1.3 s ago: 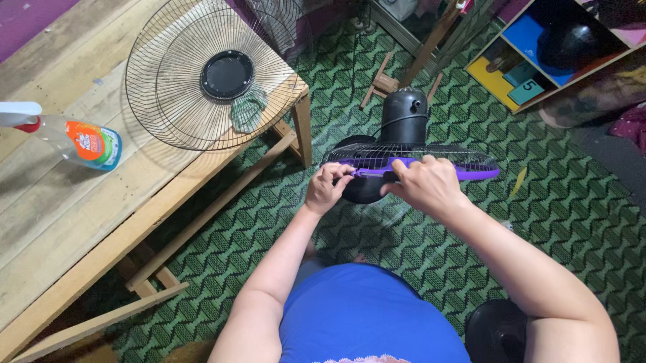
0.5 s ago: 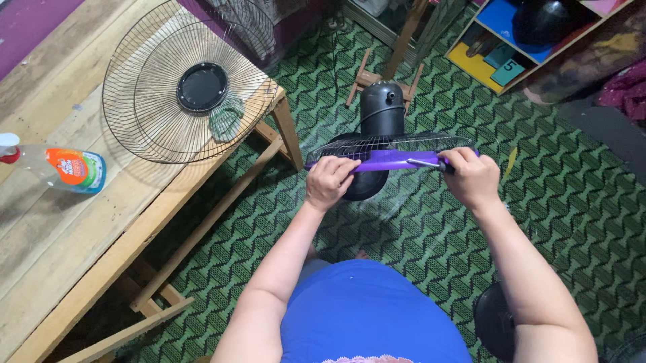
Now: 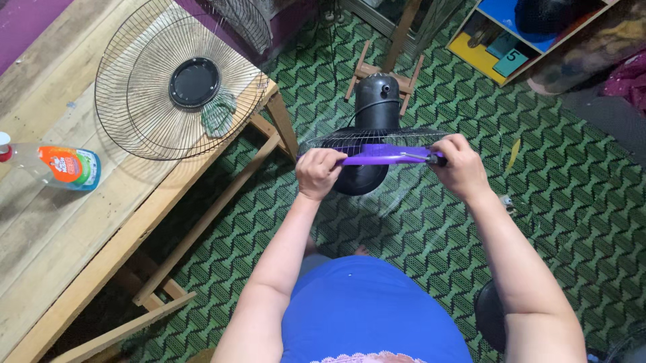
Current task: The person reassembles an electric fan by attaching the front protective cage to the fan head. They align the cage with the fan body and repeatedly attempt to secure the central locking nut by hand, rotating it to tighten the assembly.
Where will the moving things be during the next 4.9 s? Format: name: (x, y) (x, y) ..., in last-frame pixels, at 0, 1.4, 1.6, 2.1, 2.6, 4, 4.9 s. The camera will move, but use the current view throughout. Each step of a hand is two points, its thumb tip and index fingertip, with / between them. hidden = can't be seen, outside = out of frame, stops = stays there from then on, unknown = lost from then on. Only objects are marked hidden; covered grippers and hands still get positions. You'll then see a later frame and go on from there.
black wire front fan cage: (183, 80) (132, 45) (137, 7) outside (588, 72) (383, 201) (381, 168)
black-handled screwdriver: (428, 158) (317, 107) (321, 92) (466, 17) outside (472, 186) (466, 167)
left hand: (343, 159)/(341, 157) (112, 75)/(125, 76) outside/(33, 28) outside outside (306, 188)/(310, 190) (287, 161)/(295, 148)
right hand: (432, 163)/(435, 149) (307, 116)/(307, 113) (305, 100)/(303, 94) (445, 10)/outside outside (483, 160)/(468, 178) (475, 140)/(469, 164)

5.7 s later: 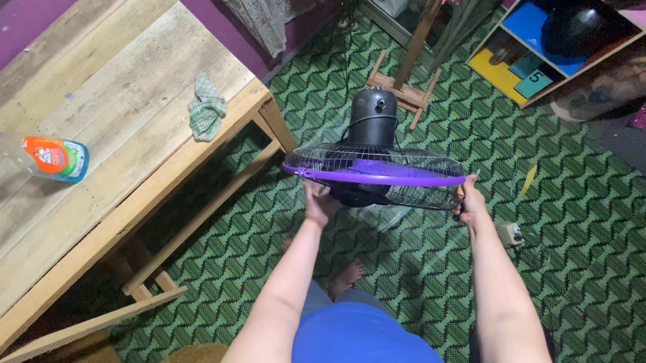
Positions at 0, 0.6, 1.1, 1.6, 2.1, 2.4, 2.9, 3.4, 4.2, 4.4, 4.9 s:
black wire front fan cage: (378, 189) (374, 196) (371, 197) (372, 203) (372, 203) (373, 201) (374, 201) (374, 201) (374, 192) (375, 191) (377, 197)
black-handled screwdriver: (460, 200) (458, 199) (458, 198) (460, 201) (461, 200) (462, 199) (466, 194) (464, 197) (468, 191) stops
left hand: (305, 182)/(319, 177) (335, 189)/(362, 182) (332, 191)/(355, 183) (329, 195)/(353, 188) (335, 198)/(358, 191) (336, 197)/(354, 190) (335, 196)/(355, 192) (337, 195)/(358, 190) (332, 196)/(357, 190) (336, 194)/(360, 191) (332, 194)/(363, 188)

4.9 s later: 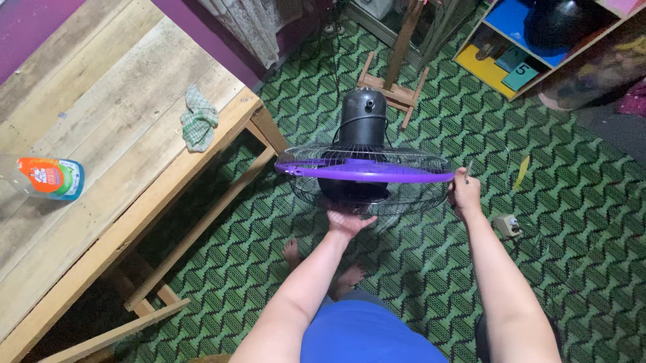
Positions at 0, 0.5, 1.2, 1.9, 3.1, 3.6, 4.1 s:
black wire front fan cage: (369, 194) (370, 201) (371, 208) (372, 198) (370, 195) (369, 195) (370, 188)
left hand: (325, 193)/(356, 186) (316, 205)/(295, 192) (327, 227)/(305, 212) (326, 215)/(308, 200) (317, 212)/(305, 198) (318, 212)/(305, 196) (322, 205)/(305, 188)
right hand: (462, 165)/(452, 185) (466, 170)/(456, 195) (465, 171)/(457, 192) (467, 167)/(458, 185) (464, 163)/(454, 182) (463, 162)/(453, 178) (474, 163)/(463, 170)

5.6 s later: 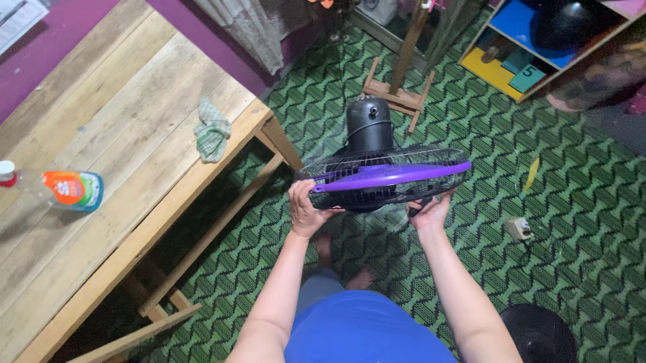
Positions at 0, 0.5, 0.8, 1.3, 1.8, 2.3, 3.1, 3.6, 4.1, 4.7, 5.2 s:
black-handled screwdriver: (418, 209) (415, 207) (417, 208) (397, 216) (386, 216) (385, 219) (387, 218) (391, 222) (396, 221) stops
left hand: (344, 209)/(311, 183) (335, 211)/(311, 181) (335, 212)/(312, 182) (333, 213)/(315, 179) (322, 197)/(316, 179) (320, 196)/(312, 182) (307, 200)/(297, 203) (317, 197)/(343, 197) (314, 190)/(339, 189) (319, 189)/(316, 192) (324, 194)/(318, 180)
right hand: (457, 185)/(425, 183) (454, 183)/(426, 178) (456, 183)/(427, 179) (427, 198)/(406, 192) (411, 203)/(397, 198) (412, 205)/(392, 193) (421, 201)/(390, 193) (419, 200)/(391, 196) (420, 200)/(401, 198) (430, 197)/(401, 196) (431, 199)/(398, 196)

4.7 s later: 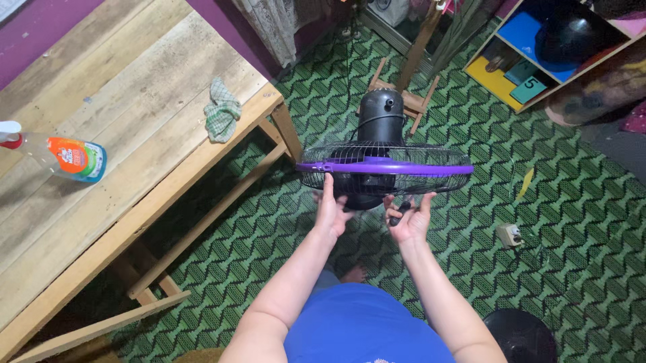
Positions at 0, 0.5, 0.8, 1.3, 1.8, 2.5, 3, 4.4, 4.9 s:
black-handled screwdriver: (402, 211) (402, 211) (402, 211) (402, 211) (404, 210) (403, 209) (404, 208) (381, 217) (380, 215)
left hand: (327, 177)/(322, 181) (333, 181)/(329, 167) (336, 180)/(330, 162) (335, 173)/(333, 165) (341, 179)/(337, 169) (330, 184)/(329, 163) (331, 182)/(328, 166) (303, 183)/(302, 168) (301, 176)/(301, 169)
right hand: (436, 193)/(406, 191) (437, 194)/(404, 190) (438, 195)/(406, 193) (438, 194)/(406, 190) (437, 192)/(409, 191) (438, 190)/(407, 191) (440, 190)/(408, 188) (385, 200)/(393, 196) (385, 196)/(390, 192)

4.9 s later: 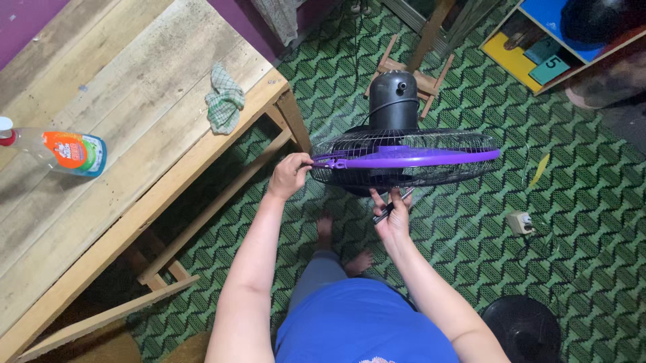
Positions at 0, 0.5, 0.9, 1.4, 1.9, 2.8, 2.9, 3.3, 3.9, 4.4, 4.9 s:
right hand: (396, 188)/(401, 184) (397, 188)/(401, 186) (398, 187)/(402, 184) (401, 190)/(403, 183) (405, 188)/(406, 182) (406, 188)/(405, 186) stops

